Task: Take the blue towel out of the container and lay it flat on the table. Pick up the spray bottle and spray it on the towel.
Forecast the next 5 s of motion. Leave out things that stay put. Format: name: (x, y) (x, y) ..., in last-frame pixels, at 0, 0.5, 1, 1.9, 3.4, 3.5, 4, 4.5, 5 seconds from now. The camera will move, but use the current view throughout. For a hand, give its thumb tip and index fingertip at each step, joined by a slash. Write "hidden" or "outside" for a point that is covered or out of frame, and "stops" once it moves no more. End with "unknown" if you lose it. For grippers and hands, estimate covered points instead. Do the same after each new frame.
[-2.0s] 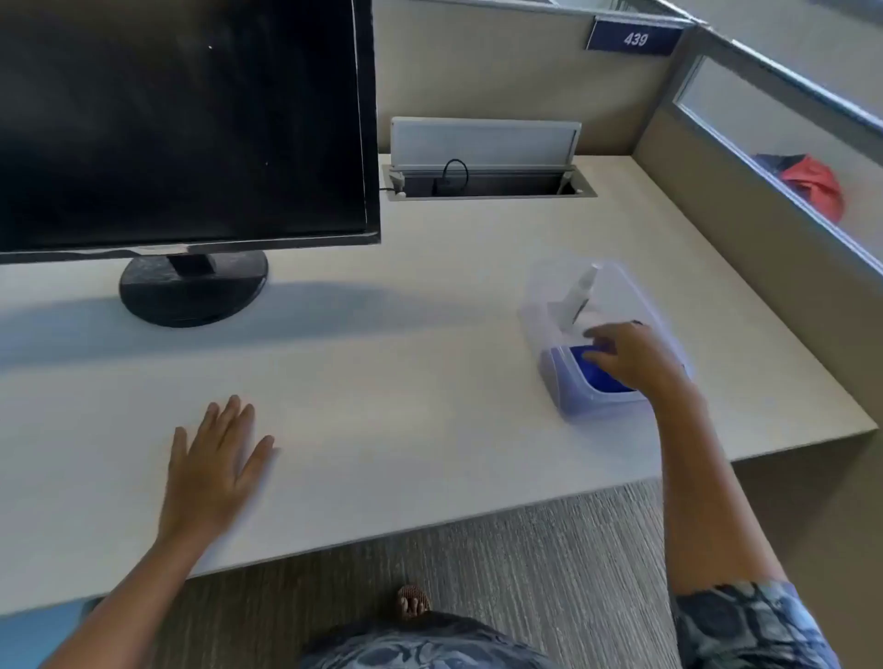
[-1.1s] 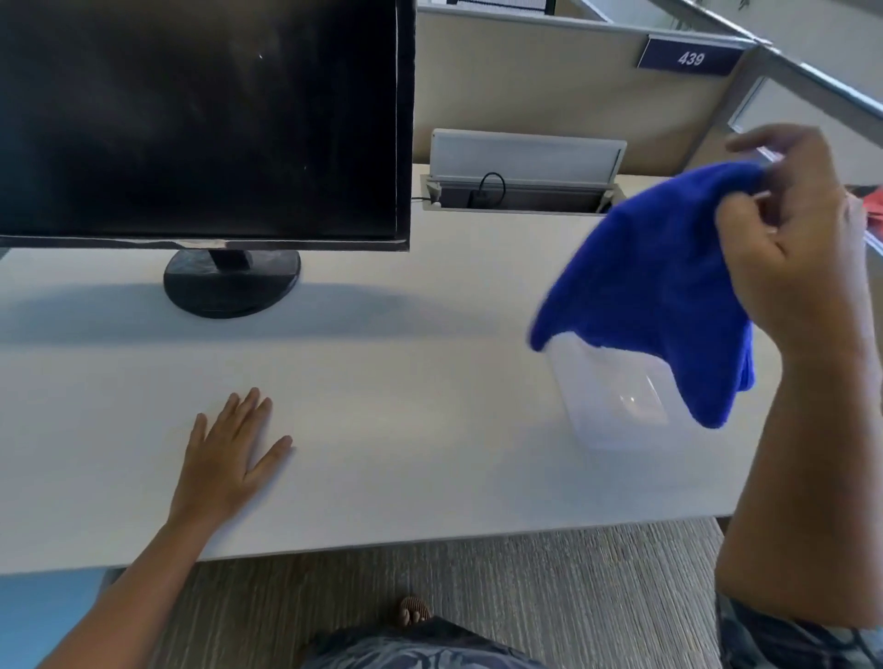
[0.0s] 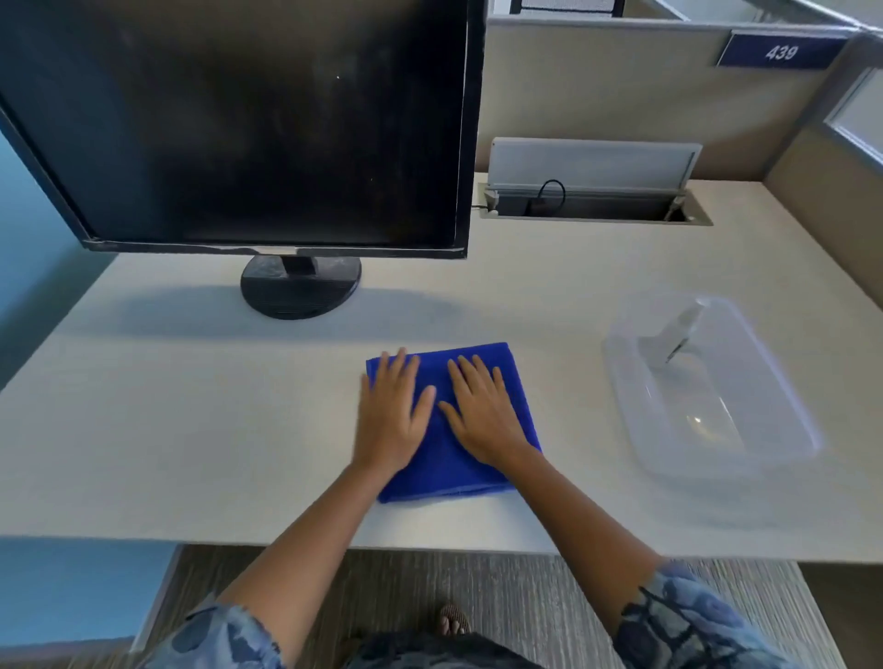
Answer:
small white spray bottle: (677, 332) (677, 332) (677, 332) (716, 281) (432, 402) stops
small clear bottle cap: hidden hidden hidden hidden (525, 187) (542, 232) (549, 304) (554, 349) (554, 349)
left hand: (430, 384)/(411, 357) (453, 401)/(439, 363) (421, 414)/(390, 379) (419, 414)/(395, 373) (453, 410)/(435, 382) stops
right hand: (445, 396)/(457, 363) (470, 405)/(490, 372) (564, 342)/(584, 302) (745, 242)/(751, 217) (513, 190)/(508, 201) (532, 245)/(530, 269) (557, 355)/(562, 365) (432, 388)/(430, 375) (428, 389)/(429, 374)

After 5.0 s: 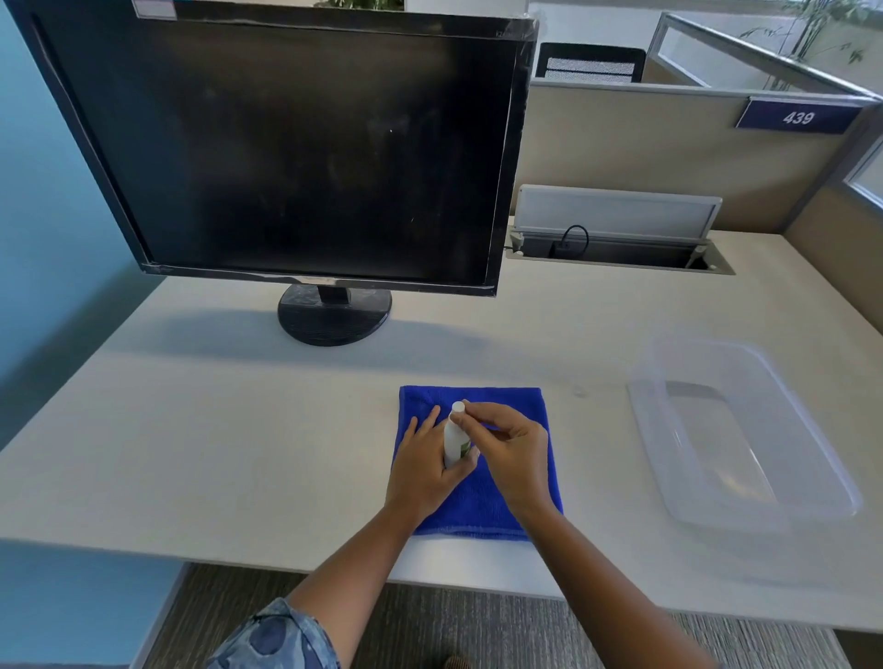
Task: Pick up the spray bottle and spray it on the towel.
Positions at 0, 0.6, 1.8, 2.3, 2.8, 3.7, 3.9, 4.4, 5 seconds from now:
small white spray bottle: (457, 435) (457, 433) (502, 444) (497, 440) (504, 447) (540, 484) (555, 480) (548, 442) (515, 451)
left hand: (479, 444)/(466, 417) (476, 445)/(463, 410) (407, 441)/(395, 421) (414, 450)/(398, 423) stops
right hand: (460, 421)/(461, 406) (441, 438)/(459, 407) (476, 374)/(477, 435) (459, 396)/(475, 432) (460, 401)/(479, 439) (497, 438)/(518, 479) (511, 435)/(533, 473) (505, 398)/(528, 435) (469, 414)/(496, 449)

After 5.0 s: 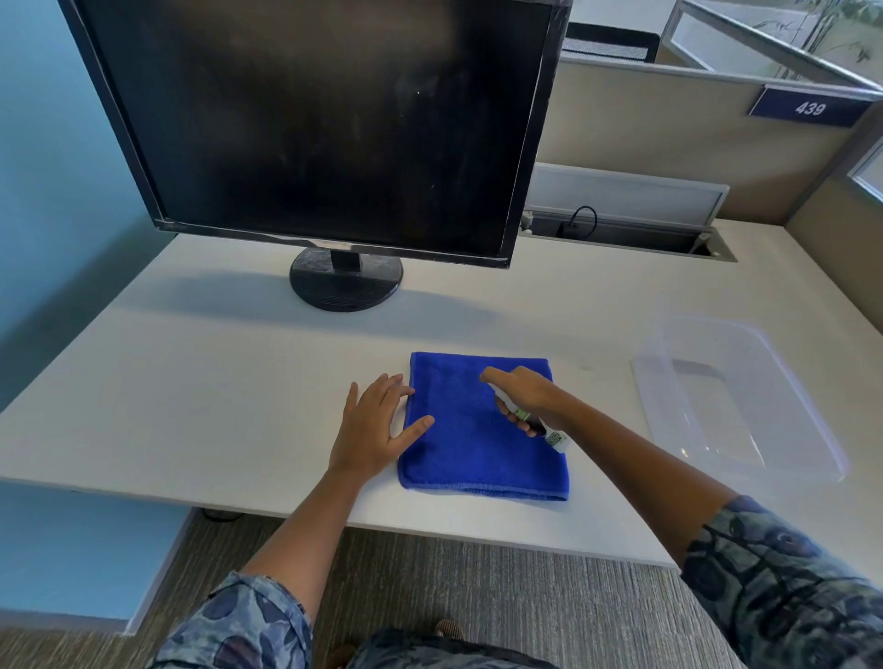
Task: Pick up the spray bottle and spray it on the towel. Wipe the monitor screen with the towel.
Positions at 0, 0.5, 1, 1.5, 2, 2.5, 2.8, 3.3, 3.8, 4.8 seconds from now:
blue towel: (483, 425) (483, 425) (483, 425) (483, 425) (483, 425) (483, 425) (483, 425) (483, 425) (483, 425) (510, 213)
small white spray bottle: (527, 414) (525, 426) (545, 426) (541, 406) (577, 389) (617, 368) (614, 375) stops
left hand: (429, 415)/(412, 391) (428, 416)/(411, 392) (430, 419)/(413, 395) (430, 418)/(413, 396) (430, 419)/(413, 395) (431, 419)/(413, 395) (431, 420)/(413, 396) (433, 424)/(413, 398) (436, 427)/(414, 400) (169, 220)/(169, 203)
right hand: (482, 378)/(507, 412) (477, 384)/(502, 421) (492, 376)/(523, 422) (508, 364)/(523, 397) (543, 362)/(557, 373) (595, 371)/(615, 355) (593, 378)/(619, 359) (592, 414)/(628, 374) (537, 408)/(563, 392) (499, 209)/(477, 210)

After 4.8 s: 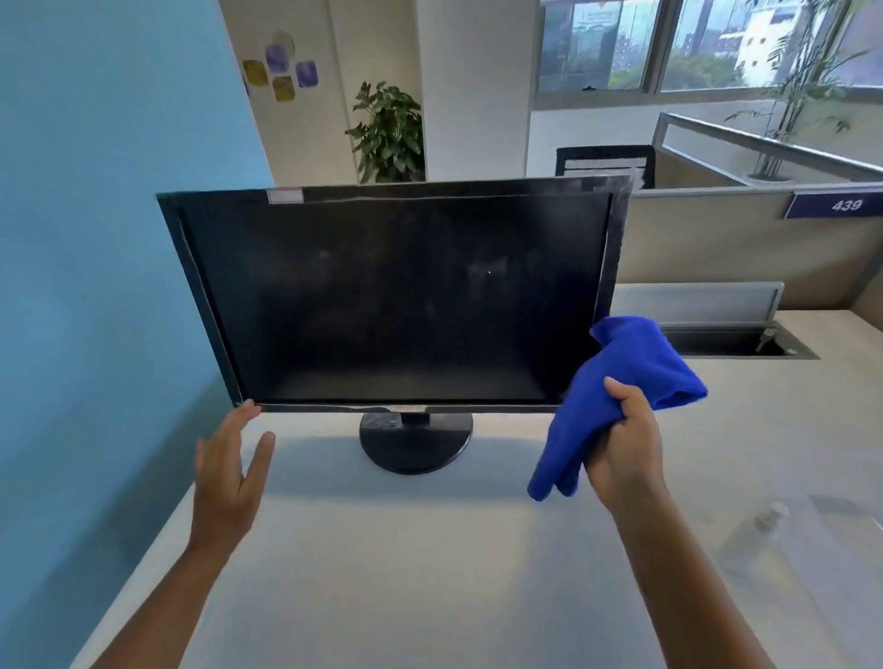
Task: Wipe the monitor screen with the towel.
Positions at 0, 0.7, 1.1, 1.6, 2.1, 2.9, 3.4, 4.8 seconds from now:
blue towel: (617, 393) (461, 258) (471, 266) (360, 283) (282, 320) (349, 294) (507, 289) (499, 377)
left hand: (268, 436)/(263, 409) (203, 179)/(209, 171) (212, 200)/(227, 189) (229, 222)/(223, 188) (233, 228)/(222, 191) (218, 208)/(219, 191) (224, 208)/(219, 194) (236, 217)/(217, 194)
right hand: (603, 388)/(577, 389) (380, 294)/(429, 246) (452, 238)/(512, 200) (327, 249)/(397, 218) (213, 322)/(223, 275) (324, 266)/(370, 233) (511, 230)/(578, 238) (495, 331)/(551, 341)

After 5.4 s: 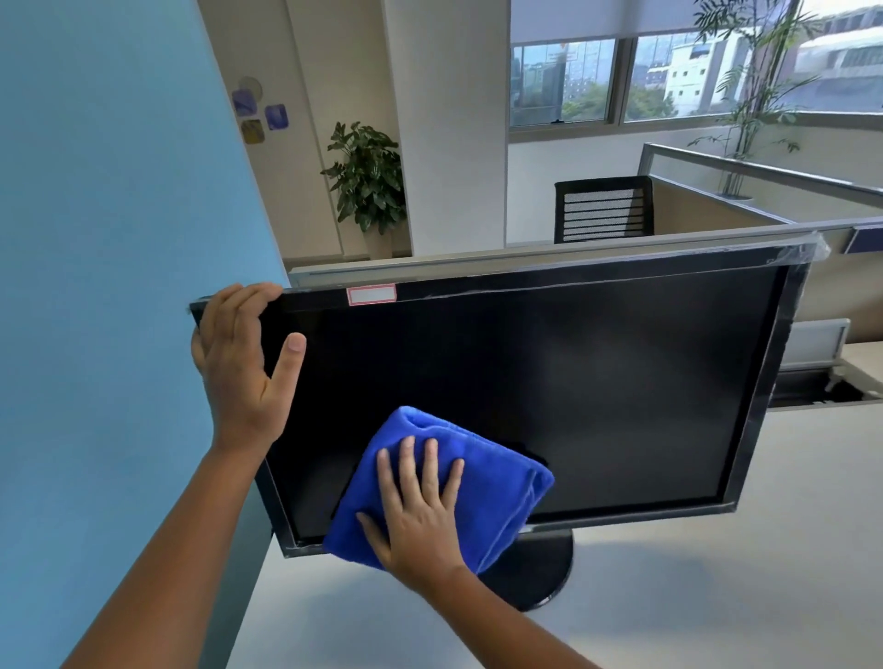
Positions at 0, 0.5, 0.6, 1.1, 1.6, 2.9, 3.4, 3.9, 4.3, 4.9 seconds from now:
blue towel: (439, 494) (358, 413) (370, 444) (389, 447) (605, 376) (554, 524) (391, 513) (376, 547) (500, 554) (732, 554)
left hand: (290, 324)/(275, 293) (275, 314)/(274, 292) (275, 312)/(274, 293) (280, 313)/(275, 293) (286, 310)/(278, 290) (311, 314)/(276, 294) (309, 317)/(278, 295) (311, 319)/(276, 296) (306, 320)/(273, 295) (303, 320)/(269, 296)
right hand: (367, 512)/(390, 450) (271, 435)/(276, 368) (292, 464)/(294, 399) (314, 450)/(321, 387) (536, 348)/(588, 299) (480, 497)/(530, 455) (330, 530)/(323, 481) (325, 570)/(319, 530) (460, 542)/(461, 516) (714, 516)/(727, 514)

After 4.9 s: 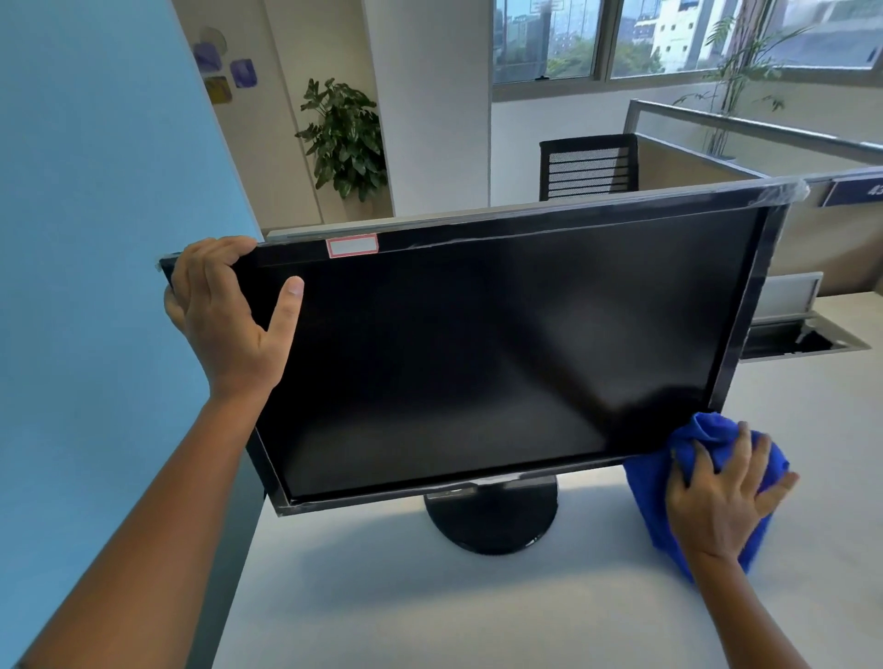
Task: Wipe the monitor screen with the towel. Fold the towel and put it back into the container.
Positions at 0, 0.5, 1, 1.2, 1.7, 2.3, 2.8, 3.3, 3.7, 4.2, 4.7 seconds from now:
blue towel: (706, 490) (634, 527) (587, 632) (655, 652) outside outside outside outside outside outside outside
left hand: (283, 272)/(246, 249) (286, 272)/(249, 251) (527, 542)/(508, 472) (578, 644)/(569, 574) outside/(700, 596) outside/(737, 612) (715, 609)/(680, 533) (712, 597)/(698, 568) outside outside outside/(734, 636)
right hand: (691, 457)/(703, 454) (612, 488)/(601, 477) (642, 589)/(619, 558) (754, 610)/(729, 591) outside/(811, 634) (764, 654)/(735, 625) (776, 610)/(717, 539) (782, 573)/(757, 563) (859, 667)/(843, 658) outside outside/(770, 638)

